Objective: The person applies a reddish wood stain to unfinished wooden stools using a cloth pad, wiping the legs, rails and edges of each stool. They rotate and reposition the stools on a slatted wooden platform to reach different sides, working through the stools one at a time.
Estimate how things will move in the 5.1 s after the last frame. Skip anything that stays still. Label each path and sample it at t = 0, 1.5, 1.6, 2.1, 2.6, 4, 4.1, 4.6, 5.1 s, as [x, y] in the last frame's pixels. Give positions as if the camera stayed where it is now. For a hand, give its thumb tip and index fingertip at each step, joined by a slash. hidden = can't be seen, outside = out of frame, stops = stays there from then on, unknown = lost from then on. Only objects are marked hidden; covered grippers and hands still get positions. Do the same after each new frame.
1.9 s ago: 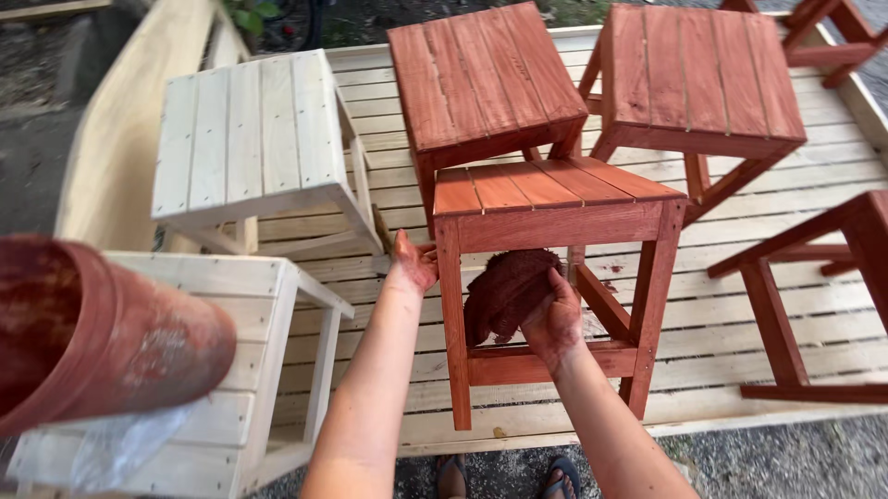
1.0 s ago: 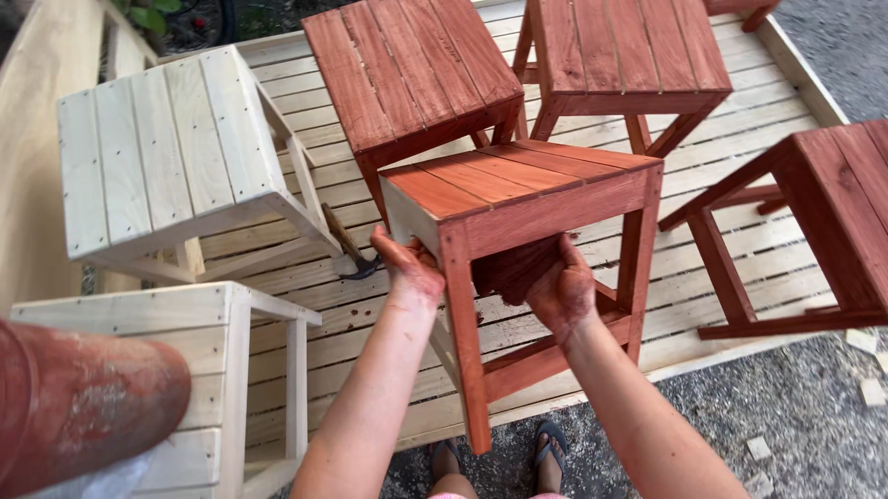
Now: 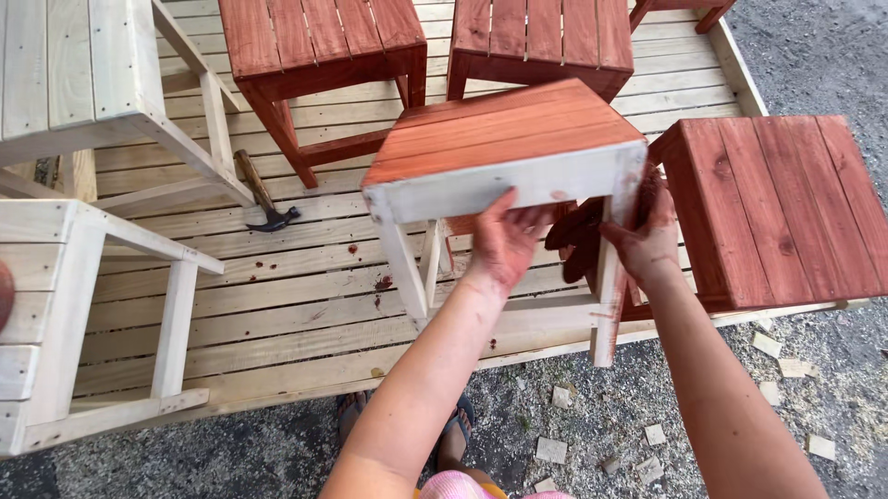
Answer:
partly red-stained wooden stool: [506, 208] [344, 206] [344, 206] [338, 211] [338, 211] [335, 225] [336, 219] [332, 222] [322, 219]
dark red stain-soaked cloth: [599, 229] [450, 197] [452, 189] [475, 223] [400, 261] [418, 281] [414, 276] [340, 303] [399, 278]
left hand: [512, 193]/[521, 184] [299, 209]/[316, 193] [306, 212]/[317, 202] [357, 251]/[365, 231] [389, 254]/[392, 243] [425, 262]/[428, 279] [423, 263]/[427, 276] [371, 295]/[367, 303] [414, 263]/[421, 273]
right hand: [601, 225]/[635, 174] [432, 204]/[461, 155] [437, 203]/[468, 160] [489, 211]/[489, 175] [458, 218]/[437, 224] [466, 234]/[442, 214] [465, 229]/[441, 211] [455, 230]/[442, 213] [448, 211]/[433, 195]

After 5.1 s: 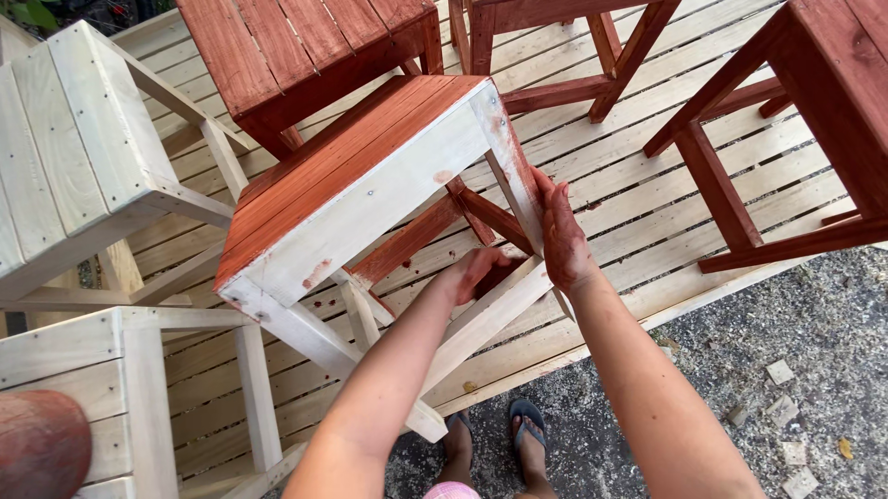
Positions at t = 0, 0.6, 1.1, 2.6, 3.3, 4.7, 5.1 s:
partly red-stained wooden stool: [395, 236] [398, 228] [405, 217] [396, 213] [391, 212] [393, 220] [402, 203]
dark red stain-soaked cloth: [495, 277] [468, 322] [401, 323] [527, 268] [534, 289] [514, 251] [470, 250]
left hand: [510, 255]/[520, 264] [485, 301]/[482, 311] [421, 313]/[414, 321] [537, 253]/[544, 261] [556, 272]/[551, 247] [515, 231]/[536, 236] [455, 241]/[464, 231]
right hand: [566, 182]/[525, 166] [565, 183]/[523, 165] [558, 174]/[524, 162] [576, 185]/[531, 174] [569, 185]/[530, 173] [571, 184]/[533, 171] [467, 287]/[472, 213]

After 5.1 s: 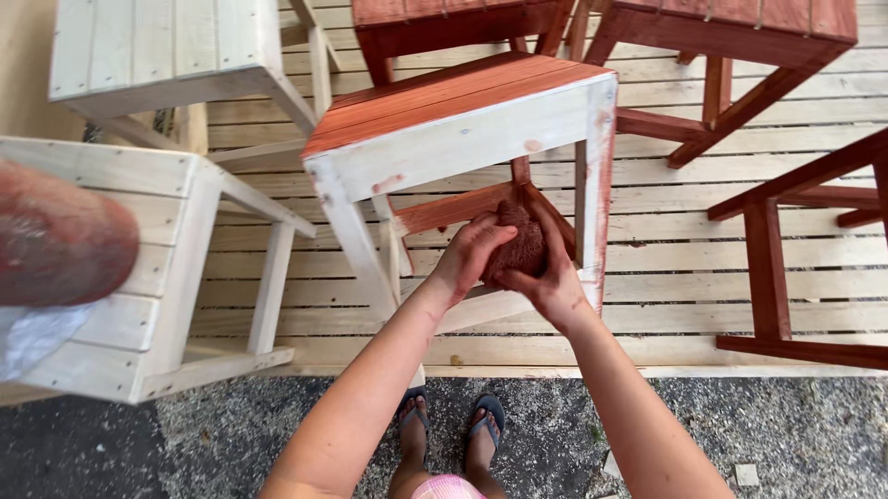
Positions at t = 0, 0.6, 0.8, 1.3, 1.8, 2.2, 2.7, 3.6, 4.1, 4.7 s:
partly red-stained wooden stool: [472, 177] [475, 176] [471, 175] [460, 175] [461, 174] [462, 174] [463, 181] [449, 186] [450, 180] [459, 174]
dark red stain-soaked cloth: [516, 244] [441, 277] [445, 334] [439, 289] [436, 287] [454, 338] [440, 263] [401, 162] [550, 115] [368, 110]
left hand: [506, 231]/[517, 225] [372, 240]/[351, 213] [371, 245]/[353, 215] [370, 248]/[350, 220] [370, 247]/[350, 220] [369, 247]/[348, 218] [371, 242]/[350, 215] [322, 176]/[300, 165] [324, 141]/[303, 146] [309, 142]/[322, 162]
right hand: [499, 276]/[532, 212] [450, 275]/[434, 262] [431, 304]/[420, 300] [427, 289]/[421, 292] [431, 255]/[421, 278] [412, 299]/[412, 311] [461, 233]/[446, 235] [388, 172]/[402, 165] [610, 41]/[610, 46] [357, 151]/[365, 131]

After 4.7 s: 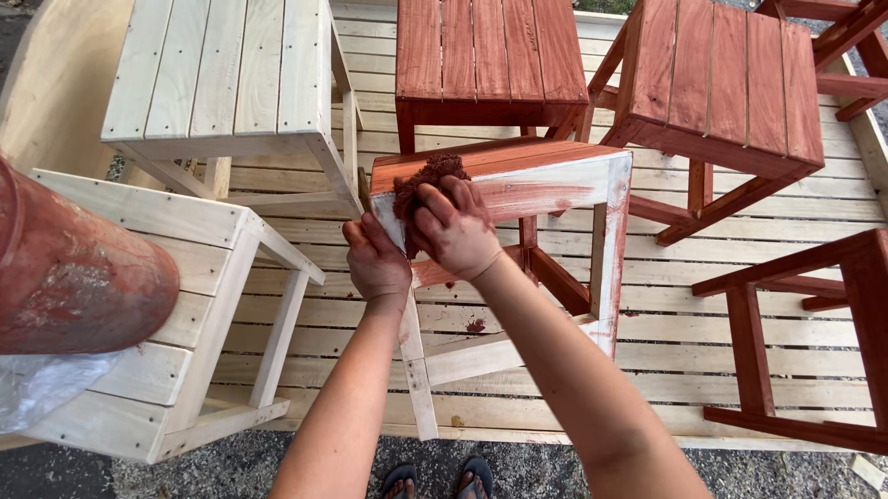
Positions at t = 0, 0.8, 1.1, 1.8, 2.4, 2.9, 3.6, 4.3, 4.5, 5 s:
dark red stain-soaked cloth: [427, 191] [511, 172] [470, 178] [623, 188] [414, 180] [610, 175] [449, 177] [522, 167] [407, 197] [533, 176]
right hand: [412, 225]/[423, 209] [453, 186]/[473, 150] [398, 230]/[401, 196] [628, 142]/[652, 147] [385, 221]/[382, 198] [597, 148]/[612, 140] [383, 201]/[388, 175] [522, 159]/[550, 123] [385, 193]/[393, 163] [519, 174]/[538, 150]

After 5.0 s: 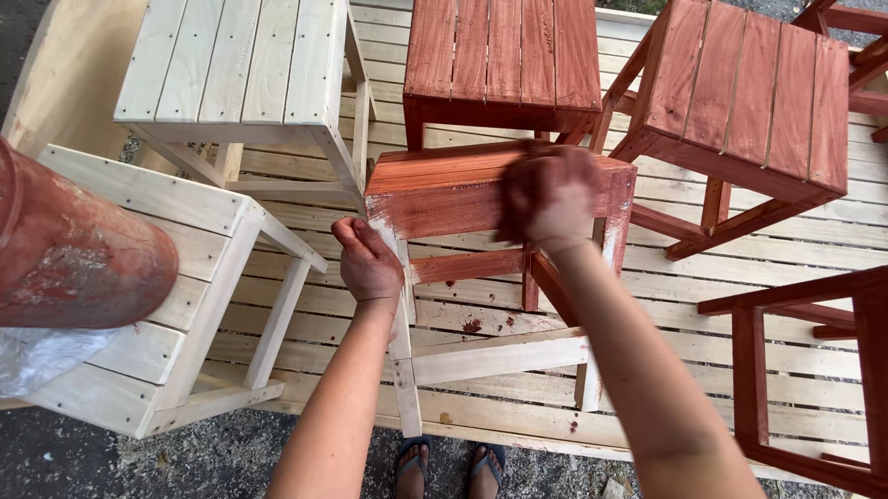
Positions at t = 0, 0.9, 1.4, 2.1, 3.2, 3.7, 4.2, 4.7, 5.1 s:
dark red stain-soaked cloth: [534, 191] [463, 197] [511, 204] [614, 181] [645, 216] [607, 222] [602, 347] [602, 242] [594, 283]
left hand: [361, 219]/[358, 224] [363, 221]/[361, 224] [364, 221]/[361, 223] [358, 214]/[353, 218] [373, 277]/[367, 279] [373, 279]/[367, 279] [373, 278]/[363, 280] [382, 312]/[372, 316] [382, 314]/[372, 316]
right hand: [521, 188]/[541, 165] [429, 212]/[444, 195] [474, 189]/[490, 196] [594, 176]/[619, 170] [685, 184]/[695, 175] [558, 235]/[598, 218] [605, 328]/[633, 325] [581, 239]/[601, 222] [585, 274]/[605, 266]

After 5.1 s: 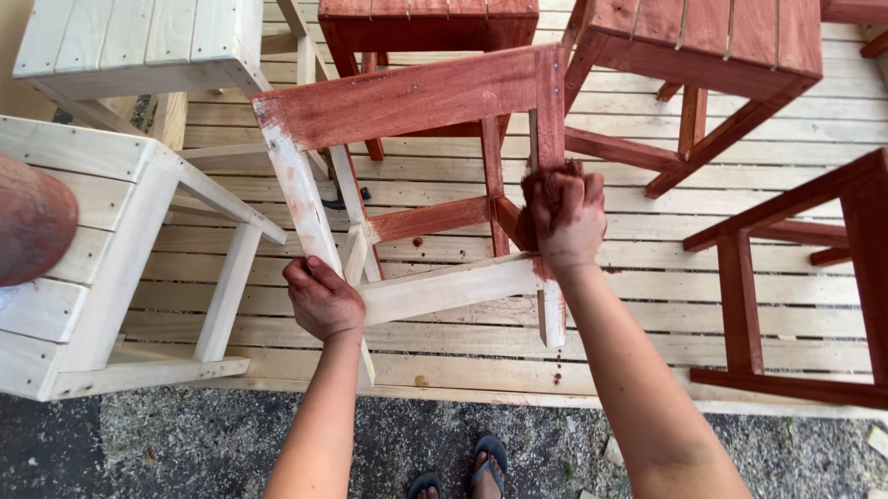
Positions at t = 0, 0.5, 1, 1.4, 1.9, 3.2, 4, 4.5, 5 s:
partly red-stained wooden stool: [427, 194] [424, 200] [419, 206] stops
dark red stain-soaked cloth: [547, 202] [554, 331] [567, 251] [561, 343] [558, 307] [557, 299] [558, 326] [559, 307] [565, 250]
right hand: [536, 194]/[556, 181] [549, 332]/[564, 319] [556, 247]/[574, 230] [549, 345]/[568, 327] [555, 303]/[567, 286] [546, 295]/[564, 286] [542, 320]/[567, 312] [555, 292]/[570, 285] [561, 234]/[577, 225]

